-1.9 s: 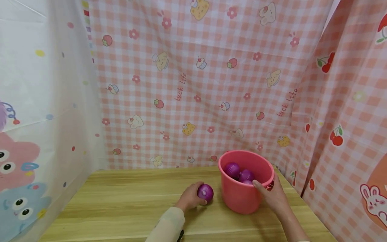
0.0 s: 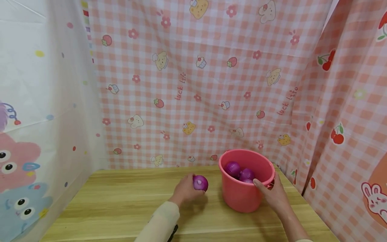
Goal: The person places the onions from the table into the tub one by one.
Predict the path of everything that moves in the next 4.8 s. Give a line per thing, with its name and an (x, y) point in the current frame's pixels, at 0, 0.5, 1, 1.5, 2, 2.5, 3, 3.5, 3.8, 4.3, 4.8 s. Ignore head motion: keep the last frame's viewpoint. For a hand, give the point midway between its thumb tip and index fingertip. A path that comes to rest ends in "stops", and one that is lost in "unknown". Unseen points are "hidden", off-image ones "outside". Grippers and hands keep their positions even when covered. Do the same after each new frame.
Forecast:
purple onion: (200, 184) (198, 177) (199, 169) (201, 164) (206, 158) (217, 154) (231, 155) (241, 159) (237, 176) stops
left hand: (199, 182) (197, 174) (199, 165) (202, 161) (205, 156) (216, 152) (229, 153) (238, 158) (240, 159) (235, 159) (226, 157)

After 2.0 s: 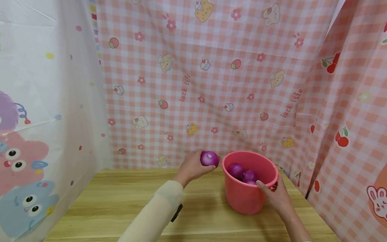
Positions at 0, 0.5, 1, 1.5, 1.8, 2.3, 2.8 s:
purple onion: (209, 159) (220, 155) (235, 156) (244, 161) (240, 177) stops
left hand: (209, 157) (219, 153) (233, 155) (242, 160) (243, 160) (238, 160) (230, 158)

